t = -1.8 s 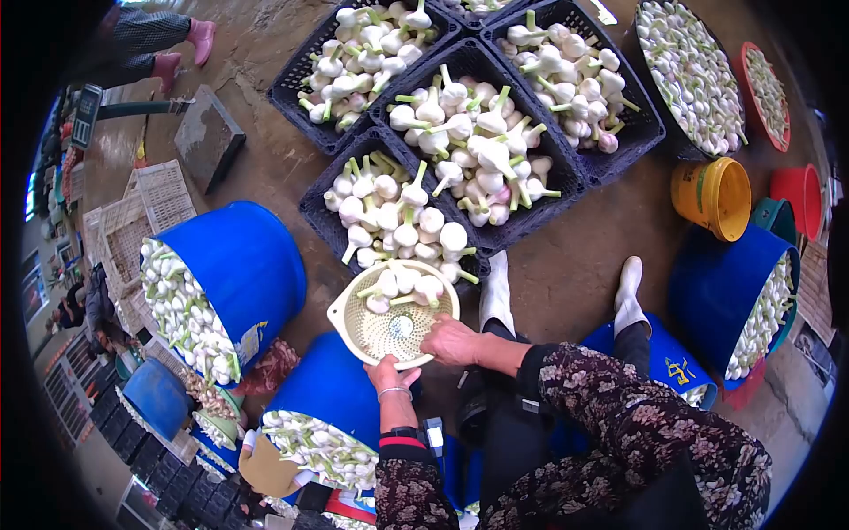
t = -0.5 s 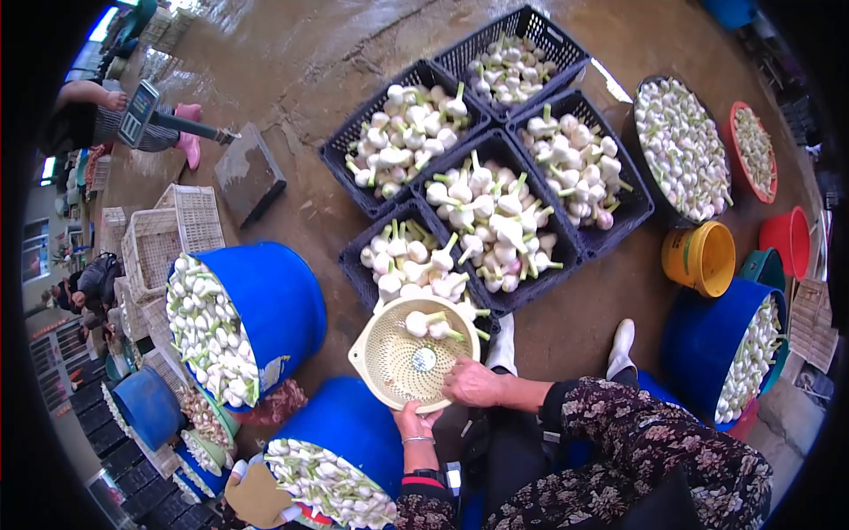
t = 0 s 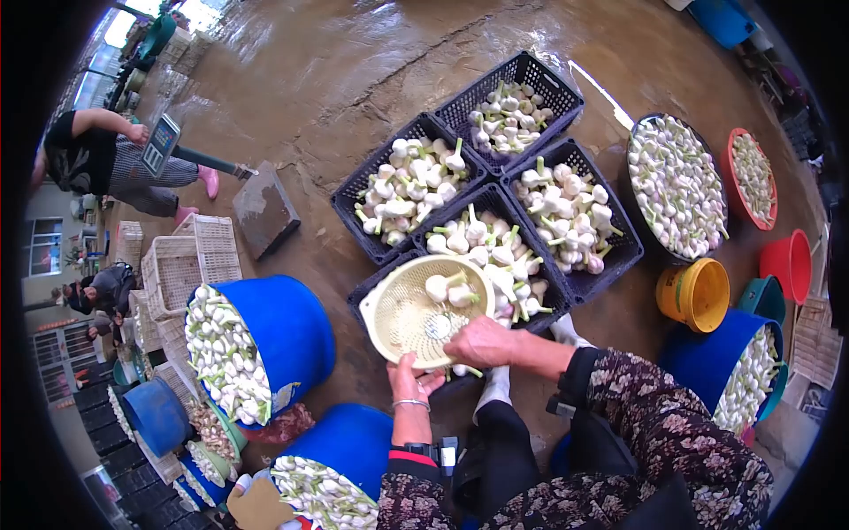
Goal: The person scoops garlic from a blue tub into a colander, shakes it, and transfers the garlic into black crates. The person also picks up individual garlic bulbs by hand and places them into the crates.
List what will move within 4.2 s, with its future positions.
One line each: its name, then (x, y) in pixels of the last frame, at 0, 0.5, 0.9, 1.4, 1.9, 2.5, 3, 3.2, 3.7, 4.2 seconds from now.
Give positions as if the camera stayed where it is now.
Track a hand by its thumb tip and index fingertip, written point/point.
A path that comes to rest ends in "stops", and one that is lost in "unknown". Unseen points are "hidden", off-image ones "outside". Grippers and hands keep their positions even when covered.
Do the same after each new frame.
cream plastic colander: (427, 311) (436, 295) (528, 303) (699, 362) (758, 438) (743, 408) (732, 410) (731, 411) (720, 405) (719, 404)
left hand: (410, 354)/(409, 348) (416, 323)/(427, 330) (505, 363)/(480, 336) (672, 409)/(670, 365) (749, 398)/(750, 378) (743, 354)/(733, 336) (727, 383)/(721, 361) (730, 399)/(719, 386) (753, 358)/(762, 339) (732, 362)/(723, 361)
right hand: (457, 358)/(461, 351) (457, 328)/(460, 316) (572, 377)/(572, 341) (684, 409)/(680, 394) (744, 465)/(761, 458) (725, 431)/(741, 432) (717, 432)/(731, 433) (716, 435)/(728, 434) (710, 430)/(717, 430) (708, 430)/(715, 428)

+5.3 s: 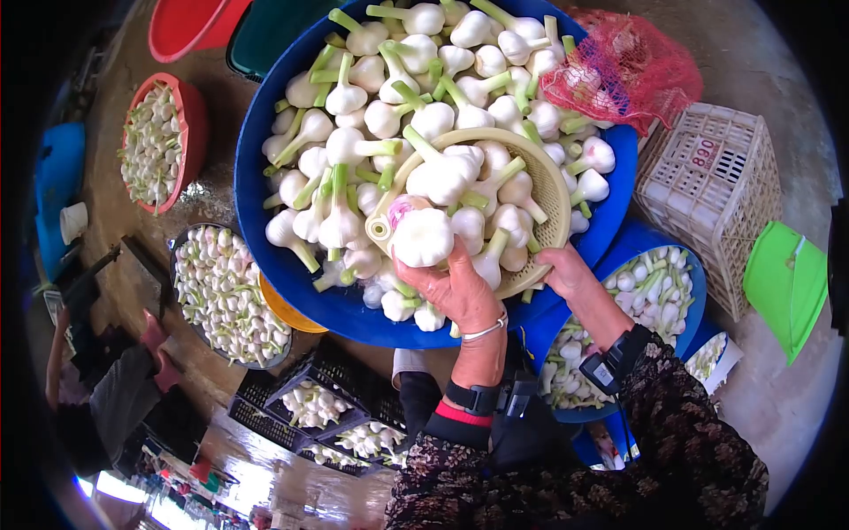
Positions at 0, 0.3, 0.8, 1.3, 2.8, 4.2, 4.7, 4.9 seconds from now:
cream plastic colander: (480, 212) (476, 214) (448, 199) (350, 267) (260, 446) (246, 340) (517, 297) (486, 258)
large white garlic bulb: (423, 236) (484, 214) (448, 210) (355, 267) hidden hidden hidden hidden
left hand: (451, 236)/(399, 236) (477, 279)/(420, 249) (396, 334)/(350, 307) (375, 446)/(359, 435) (403, 467)/(408, 460) (373, 508)/(371, 502) (358, 488)/(352, 480) (358, 481)/(353, 472)
right hand: (538, 259)/(527, 228) (537, 268)/(522, 230) (520, 248)/(502, 223) (433, 306)/(417, 282) (255, 438)/(251, 449) (297, 392)/(236, 365) (559, 315)/(590, 256) (532, 286)/(547, 221)

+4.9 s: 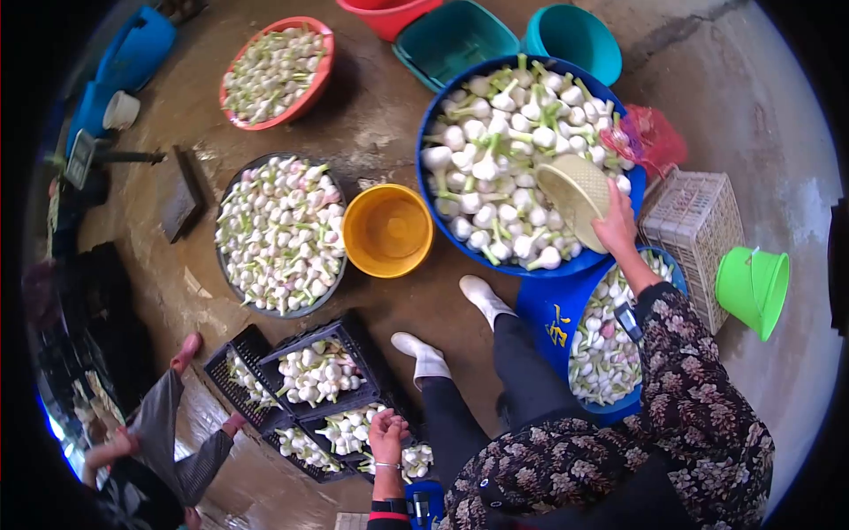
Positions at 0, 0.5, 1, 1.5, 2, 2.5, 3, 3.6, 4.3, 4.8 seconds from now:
cream plastic colander: (577, 199) (558, 183) (549, 193) (557, 189) (578, 192) (589, 197) (516, 212) (284, 369) (201, 405) (236, 416)
left hand: (397, 420)/(391, 411) (490, 260)/(483, 241) (495, 217)/(488, 229) (533, 203)/(521, 208) (564, 204)/(551, 209) (594, 206)/(560, 205) (515, 244)/(471, 238) (266, 419)/(265, 417) (223, 443)/(234, 441) (377, 425)/(387, 419)
right hand: (599, 220)/(612, 178) (581, 215)/(588, 180) (567, 221)/(574, 189) (589, 207)/(582, 176) (617, 216)/(608, 186) (633, 238)/(623, 216) (577, 254)/(561, 226) (325, 388)/(312, 360) (201, 394)/(186, 382) (235, 402)/(226, 415)

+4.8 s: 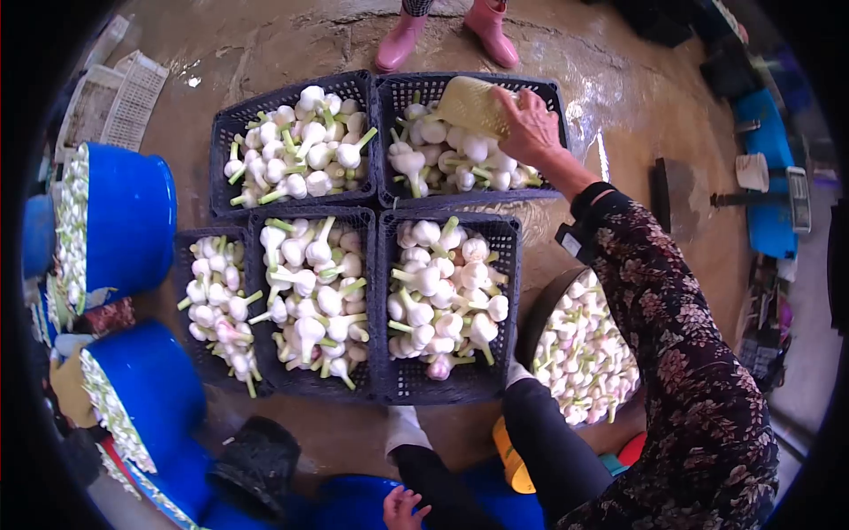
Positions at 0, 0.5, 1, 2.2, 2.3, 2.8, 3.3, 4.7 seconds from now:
cream plastic colander: (475, 106) (586, 46) (678, 433) outside outside outside outside (635, 454)
left hand: (408, 495)/(399, 486) (413, 514)/(411, 485) outside outside outside outside outside outside
right hand: (507, 138)/(496, 90) (609, 104)/(636, 46) (679, 475)/(681, 460) outside outside outside outside (621, 507)/(634, 473)

